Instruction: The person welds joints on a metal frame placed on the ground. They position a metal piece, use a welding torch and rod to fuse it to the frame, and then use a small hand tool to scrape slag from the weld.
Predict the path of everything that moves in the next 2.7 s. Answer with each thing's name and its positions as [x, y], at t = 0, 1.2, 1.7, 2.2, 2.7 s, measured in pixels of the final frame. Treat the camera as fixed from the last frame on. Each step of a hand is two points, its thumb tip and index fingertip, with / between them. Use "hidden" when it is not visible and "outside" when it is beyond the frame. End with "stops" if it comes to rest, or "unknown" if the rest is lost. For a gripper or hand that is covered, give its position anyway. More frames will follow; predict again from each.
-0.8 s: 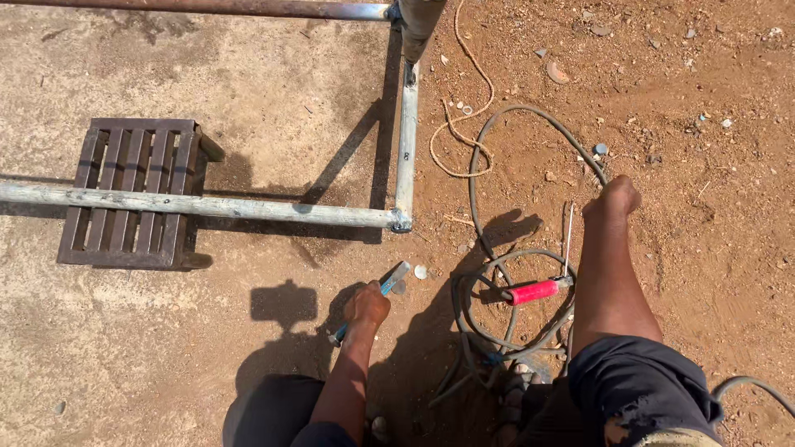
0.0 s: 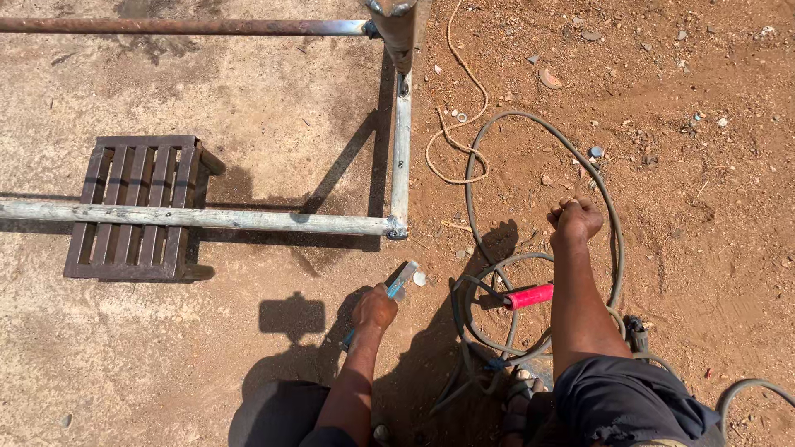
blue-handled metal scraping tool: [394, 288] [376, 273] [377, 283] [374, 283] [363, 285]
small shiny metal disc: [419, 278] [419, 278] [407, 293] [391, 305] [398, 315]
left hand: [386, 304]/[384, 294] [375, 292]/[366, 287] [376, 305]/[366, 298] [380, 303]/[373, 305] [363, 305]/[361, 301]
right hand: [573, 200]/[575, 196] [439, 262]/[445, 257] [410, 299]/[409, 283] [389, 305]/[385, 296] [396, 309]/[394, 308]

